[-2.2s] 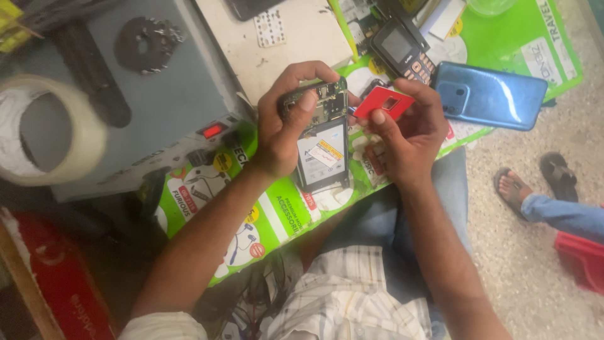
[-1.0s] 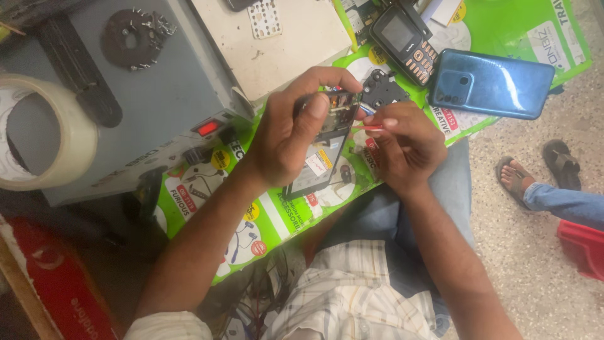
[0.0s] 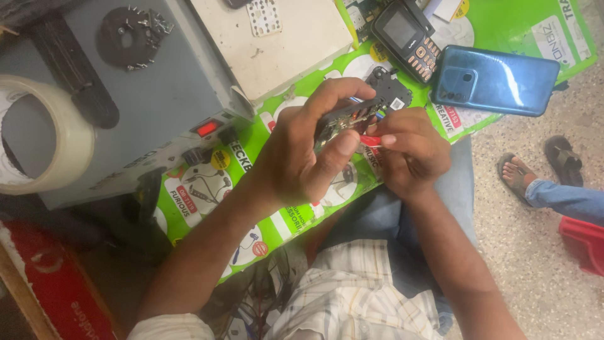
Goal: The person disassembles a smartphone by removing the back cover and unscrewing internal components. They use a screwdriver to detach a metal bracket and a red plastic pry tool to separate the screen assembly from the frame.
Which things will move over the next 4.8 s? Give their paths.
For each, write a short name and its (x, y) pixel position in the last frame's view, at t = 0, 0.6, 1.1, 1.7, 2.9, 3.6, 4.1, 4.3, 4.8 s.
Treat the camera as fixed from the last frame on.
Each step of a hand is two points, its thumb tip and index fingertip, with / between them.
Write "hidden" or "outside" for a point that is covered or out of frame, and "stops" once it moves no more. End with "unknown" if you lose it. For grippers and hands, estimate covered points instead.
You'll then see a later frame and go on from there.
opened smartphone with exposed circuit board: (342, 126) (351, 137) (351, 137) (349, 156) (348, 153) (345, 146) (337, 133) (348, 134) (364, 146)
red plastic pry card: (372, 141) (375, 143) (377, 146) (379, 135) (377, 129) (380, 125) (417, 118) (407, 130) (397, 156)
left hand: (352, 135)/(360, 98) (348, 146)/(372, 120) (364, 140)/(380, 121) (356, 105)/(367, 96) (349, 97)/(357, 89) (334, 89)/(344, 82) (299, 84)/(315, 71) (306, 100)/(318, 85) (329, 137)/(334, 120)
right hand: (369, 121)/(383, 124) (393, 135)/(385, 132) (402, 140)/(386, 130) (379, 137)/(378, 121) (372, 133)/(372, 116) (380, 134)/(384, 108) (412, 119)/(432, 104) (394, 134)/(419, 114) (389, 147)/(411, 147)

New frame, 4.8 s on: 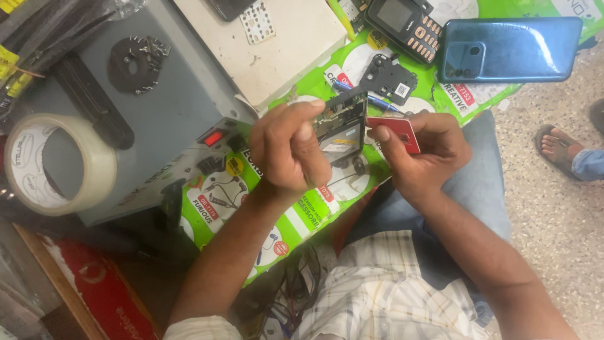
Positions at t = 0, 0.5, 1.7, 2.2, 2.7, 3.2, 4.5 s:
opened smartphone with exposed circuit board: (340, 126) (345, 128) (357, 128) (357, 128) (355, 133) (356, 138) (367, 137)
left hand: (306, 121)/(308, 105) (309, 127)/(315, 116) (343, 147)/(333, 136) (341, 149)/(330, 136) (335, 149)/(330, 137) (334, 154)/(332, 140) (365, 142)/(348, 143)
right hand: (385, 128)/(407, 125) (382, 136)/(405, 133) (385, 134)/(396, 131) (387, 132)/(389, 130) (392, 131)/(387, 129) (383, 131)/(386, 126) (393, 134)/(397, 135)

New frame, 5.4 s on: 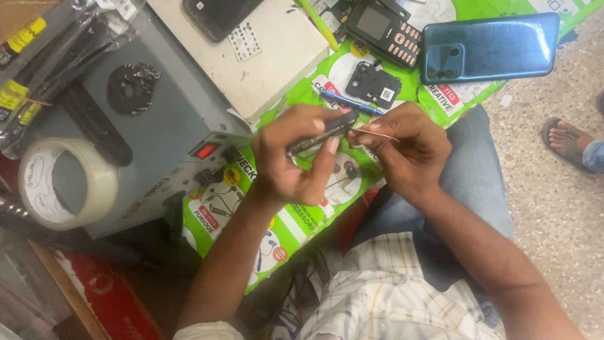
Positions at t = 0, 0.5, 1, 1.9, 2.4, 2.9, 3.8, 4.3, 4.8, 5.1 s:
opened smartphone with exposed circuit board: (323, 134) (316, 123) (324, 131) (347, 149) (343, 149) (333, 122) (329, 154) (330, 150) (318, 140) (321, 142)
red plastic pry card: (376, 134) (373, 130) (385, 131) (378, 153) (384, 143) (376, 123) (359, 131) (404, 98) (333, 66) (333, 66)
left hand: (334, 133)/(310, 116) (332, 130)/(320, 78) (336, 138)/(328, 86) (351, 166)/(357, 115) (311, 177)/(358, 107) (297, 139)/(345, 89) (287, 92)/(367, 102) (294, 92)/(363, 96) (281, 81)/(333, 78) (293, 86)/(337, 86)
right hand: (364, 135)/(375, 129) (360, 134)/(373, 128) (384, 127)/(394, 123) (393, 139)/(386, 141) (398, 137)/(387, 131) (380, 119)/(376, 114) (373, 129)/(367, 115) (392, 102)/(408, 82) (347, 122)/(346, 99) (348, 124)/(347, 117)

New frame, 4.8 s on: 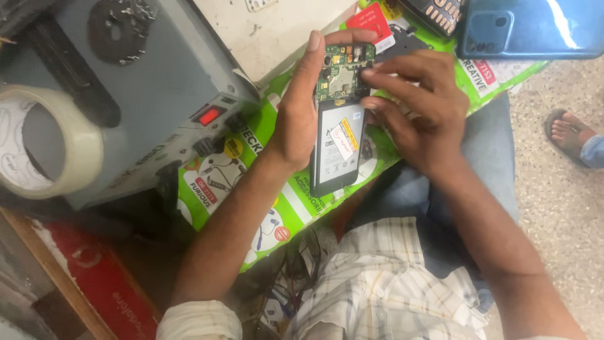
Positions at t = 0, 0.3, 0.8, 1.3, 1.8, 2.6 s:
opened smartphone with exposed circuit board: (341, 115) (344, 118) (357, 123) (359, 115) (331, 102) (327, 97)
red plastic pry card: (370, 25) (370, 25) (370, 25) (370, 25) (370, 25) (436, 59)
left hand: (308, 39)/(366, 43) (323, 47)/(371, 54) (350, 72)/(388, 69) (342, 80)/(386, 57) (289, 71)/(332, 47) (337, 89)/(331, 48)
right hand: (371, 98)/(377, 71) (370, 100)/(373, 92) (384, 106)/(384, 103) (398, 99)/(406, 100) (368, 74)/(381, 32) (426, 63)/(431, 47)

